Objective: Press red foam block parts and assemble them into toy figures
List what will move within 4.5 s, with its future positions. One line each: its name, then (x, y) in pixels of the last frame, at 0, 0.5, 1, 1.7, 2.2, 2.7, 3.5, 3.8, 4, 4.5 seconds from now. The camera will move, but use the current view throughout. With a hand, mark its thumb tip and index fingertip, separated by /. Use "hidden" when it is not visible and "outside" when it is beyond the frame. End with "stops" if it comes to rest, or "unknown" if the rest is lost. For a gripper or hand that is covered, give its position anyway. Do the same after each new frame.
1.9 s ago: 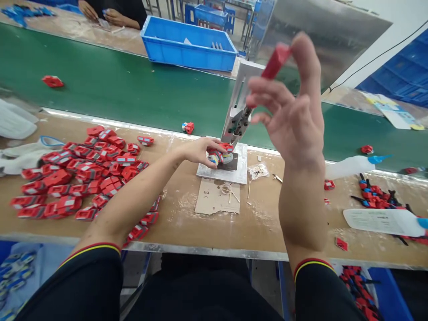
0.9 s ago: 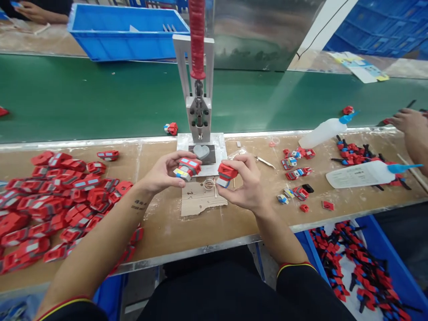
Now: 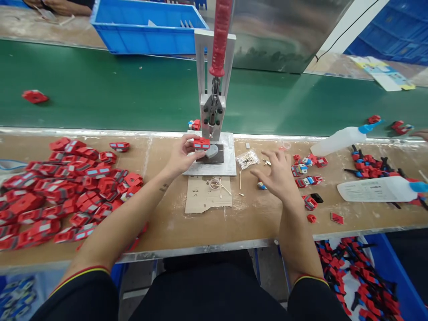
red press lever handle: (221, 36) (220, 23) (224, 137) (223, 146) (243, 113) (235, 15) stops
red, white and blue foam toy figure: (201, 144) (211, 143) (210, 143) (211, 143) (212, 144) (212, 143) stops
left hand: (207, 154)/(198, 140) (214, 150)/(206, 139) stops
right hand: (248, 169)/(257, 153) (204, 47)/outside (197, 143)/(206, 129) (221, 146)/(222, 140) (209, 135)/(229, 95) (204, 80)/(224, 28) (208, 134)/(215, 138) (209, 136)/(213, 138) stops

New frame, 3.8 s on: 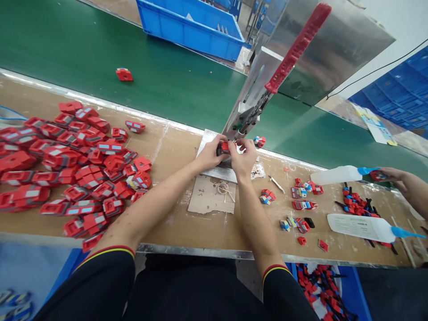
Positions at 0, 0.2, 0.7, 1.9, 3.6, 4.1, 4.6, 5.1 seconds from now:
red press lever handle: (298, 49) (298, 49) (298, 49) (298, 49) (290, 55) (266, 139) (247, 155) (244, 155)
right hand: (230, 141)/(233, 144) (231, 142)/(232, 144) (231, 143)/(231, 144) (230, 140)/(234, 145) (308, 14)/outside (254, 159)/(258, 149) (233, 183)/(230, 185) (235, 164)/(249, 162)

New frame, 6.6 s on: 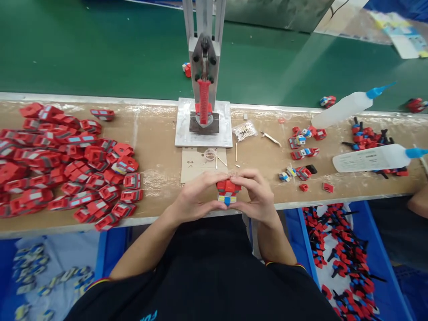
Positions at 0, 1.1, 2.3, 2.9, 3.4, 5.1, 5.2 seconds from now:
red, white and blue foam toy figure: (228, 192) (227, 194) (229, 195) (224, 191) (225, 192) hidden (228, 183)
left hand: (231, 212)/(234, 176) (236, 217)/(217, 171) (230, 209)/(225, 176) (223, 199)/(216, 171) (224, 205)/(209, 171) unknown
right hand: (222, 208)/(226, 181) (236, 211)/(226, 179) (231, 207)/(226, 178) (224, 200)/(219, 172) (227, 199)/(217, 172) unknown

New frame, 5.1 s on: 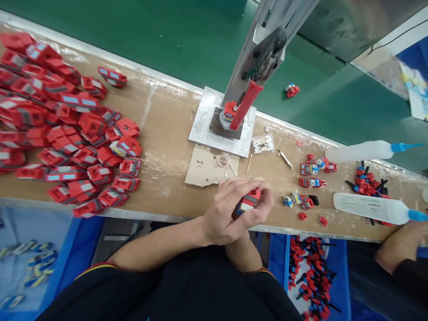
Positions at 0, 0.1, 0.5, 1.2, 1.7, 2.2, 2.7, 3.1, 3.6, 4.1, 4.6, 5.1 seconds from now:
red press lever handle: (245, 105) (245, 105) (245, 105) (278, 102) outside outside outside outside outside (289, 102) (267, 113) (257, 117)
red, white and blue foam toy figure: hidden (240, 199) (220, 188) hidden hidden (225, 171) (205, 131) (214, 101) (228, 106) (233, 111) stops
red, white and blue foam toy figure: (229, 111) (229, 111) (229, 111) (234, 109) (216, 114) (238, 145) (274, 120) (269, 109) (309, 98) stops

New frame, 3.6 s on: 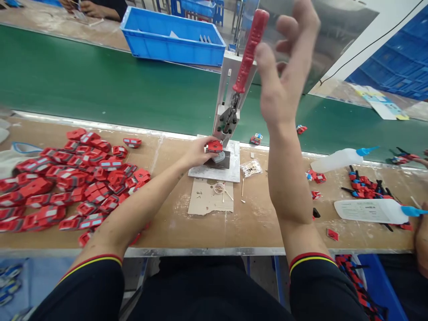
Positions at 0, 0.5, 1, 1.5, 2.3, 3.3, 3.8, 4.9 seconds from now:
red press lever handle: (251, 52) (240, 147) (232, 153) (232, 154) (222, 148) stops
red, white and blue foam toy figure: (140, 191) (140, 191) (140, 191) (140, 191) (140, 191) (167, 184) (189, 178) (196, 192)
left hand: (216, 154)/(219, 143) (220, 156)/(224, 147) (221, 155)/(225, 145) (220, 156)/(225, 144) (209, 156)/(213, 136) (169, 189)/(156, 175) (196, 182)/(187, 175) (202, 182)/(196, 190)
right hand: (259, 46)/(278, 2) (223, 148)/(218, 135) (221, 156)/(217, 151) (239, 157)/(238, 146) (222, 163)/(230, 160) (219, 184)/(215, 188) (229, 184)/(228, 187) (231, 188)/(238, 190)

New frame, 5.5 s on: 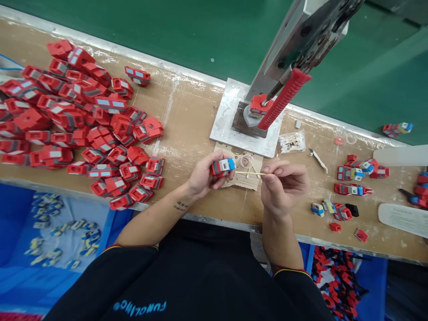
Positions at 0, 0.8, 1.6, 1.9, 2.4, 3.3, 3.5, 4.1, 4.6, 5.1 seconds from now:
red, white and blue foam toy figure: (223, 167) (204, 141) (226, 53) (218, 53) (261, 74) (261, 74) (261, 74) hidden hidden hidden
red foam block with grey stripe: (137, 76) (137, 76) (137, 76) (137, 76) (143, 71) (236, 177) (235, 178) (234, 179) (230, 172) (229, 168)
thin wooden glue stick: (250, 173) (273, 169) (271, 172) (267, 169) (272, 170) (256, 178) (252, 178) (251, 178) (268, 166) (260, 165)
left hand: (230, 151)/(229, 166) (217, 147)/(188, 141) (217, 77)/(228, 58) (216, 75)/(227, 56) (138, 83)/(150, 76) (242, 188)/(239, 171) (242, 186)/(239, 172) (240, 187)/(237, 174) (236, 179)/(234, 168) (234, 173)/(234, 164)
right hand: (265, 175)/(272, 178) (292, 171)/(296, 175) (282, 172)/(286, 176) (279, 172)/(284, 173) (285, 173)/(291, 176) (270, 181)/(274, 184) (263, 179)/(268, 183) (256, 178)/(262, 183) (276, 167)/(279, 173) (264, 164)/(265, 170)

